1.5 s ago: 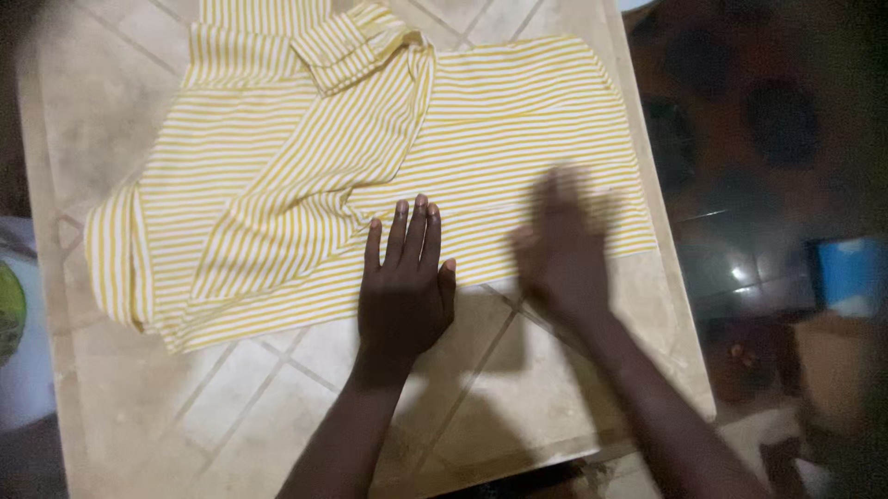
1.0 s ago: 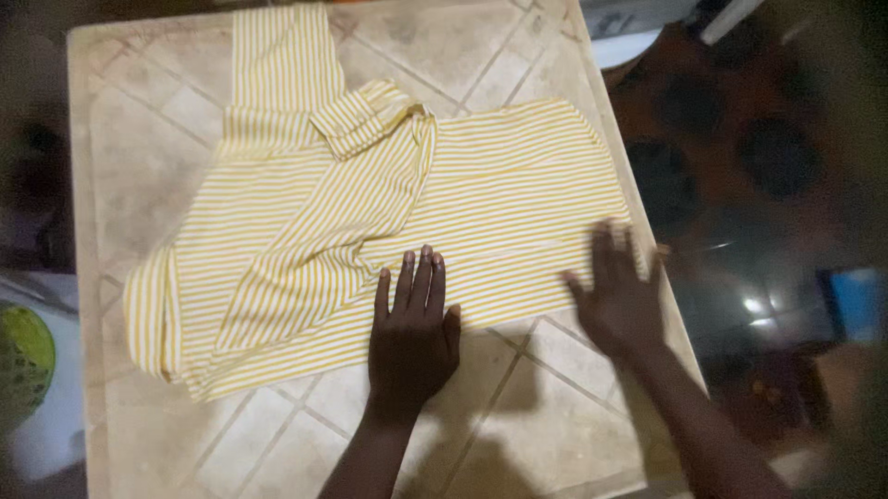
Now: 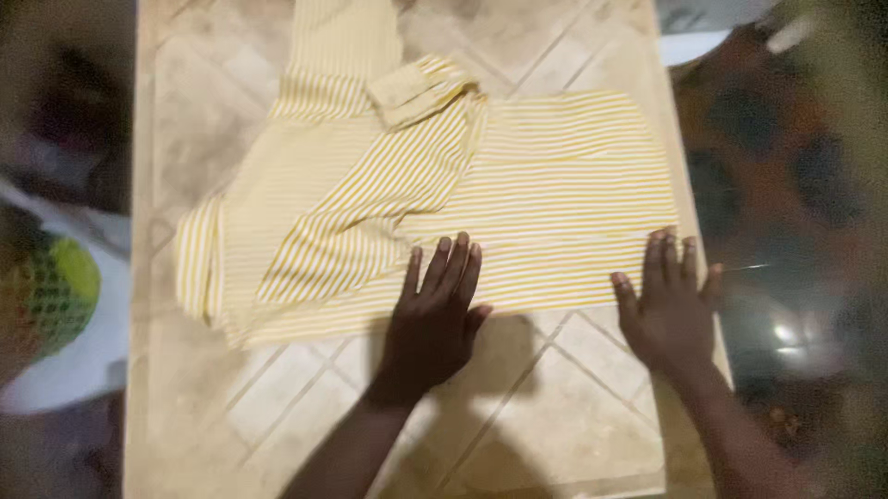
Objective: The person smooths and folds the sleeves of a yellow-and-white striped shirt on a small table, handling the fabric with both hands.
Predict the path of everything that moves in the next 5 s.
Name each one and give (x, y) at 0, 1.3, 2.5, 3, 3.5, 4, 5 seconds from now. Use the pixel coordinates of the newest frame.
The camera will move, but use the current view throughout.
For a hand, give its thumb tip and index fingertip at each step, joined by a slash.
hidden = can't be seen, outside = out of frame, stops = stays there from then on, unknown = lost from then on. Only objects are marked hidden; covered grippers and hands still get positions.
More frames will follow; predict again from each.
yellow-and-white striped shirt: (420, 205) (414, 205) (396, 206) (405, 211) (415, 242) (393, 241) (362, 231)
left hand: (481, 307)/(467, 246) (394, 302)/(379, 254) (220, 381)/(166, 348) (222, 349)/(222, 363) (229, 382)/(219, 387) (356, 324)/(337, 327) (353, 310)/(325, 272)
right hand: (618, 275)/(662, 230) (409, 318)/(441, 248) (647, 285)/(703, 249) (658, 279)/(675, 291) (664, 316)/(692, 306) (438, 203)/(449, 187) outside

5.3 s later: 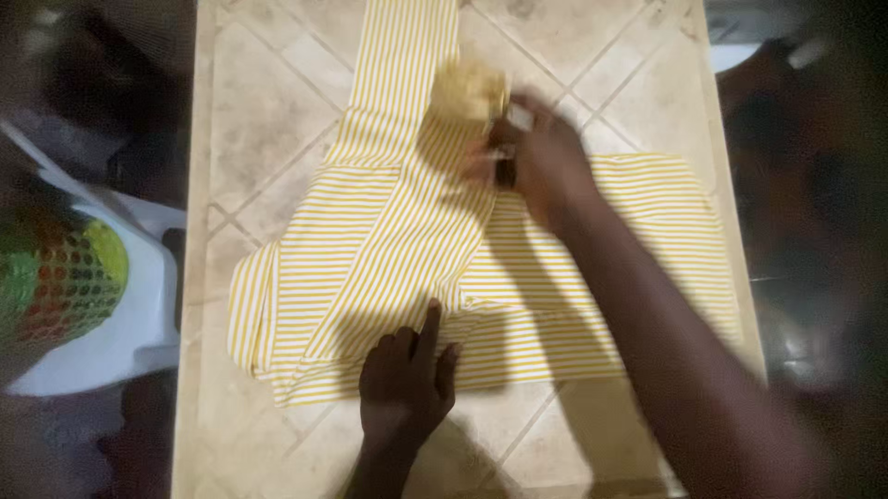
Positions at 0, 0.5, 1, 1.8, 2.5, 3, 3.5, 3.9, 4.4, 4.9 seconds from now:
yellow-and-white striped shirt: (469, 261) (469, 286) (471, 287) (469, 263) (474, 267) (494, 266) (491, 259) (502, 256) (493, 258) (490, 248)
left hand: (458, 345)/(433, 303) (351, 330)/(401, 323) (312, 343)/(393, 324) (358, 365)/(372, 360) (386, 384)/(373, 434) (534, 331)/(548, 286) (545, 349)/(532, 276) (393, 336)/(387, 281) (473, 323)/(475, 271) (496, 319)/(478, 263)
right hand: (507, 108)/(494, 95) (503, 429)/(529, 350) (728, 398)/(735, 375) (759, 325)/(769, 315) (775, 314)/(766, 302) (553, 336)/(586, 275) (642, 318)/(674, 258) (645, 316)/(678, 260) (479, 330)/(486, 272) (620, 303)/(662, 243)

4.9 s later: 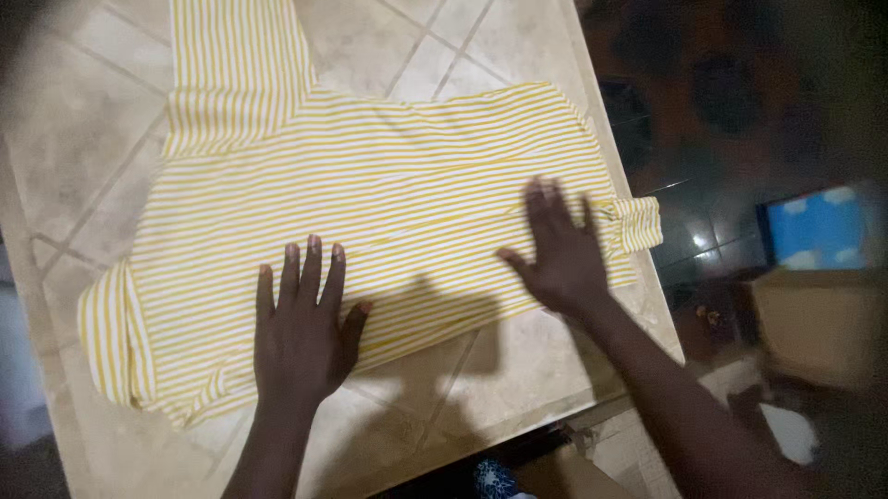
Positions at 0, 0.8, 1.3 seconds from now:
yellow-and-white striped shirt: (354, 229) (377, 229) (370, 223)
left hand: (367, 303)/(336, 249) (369, 304)/(335, 250) (302, 329)/(269, 269)
right hand: (499, 256)/(528, 189) (454, 275)/(480, 200) (512, 246)/(547, 180)

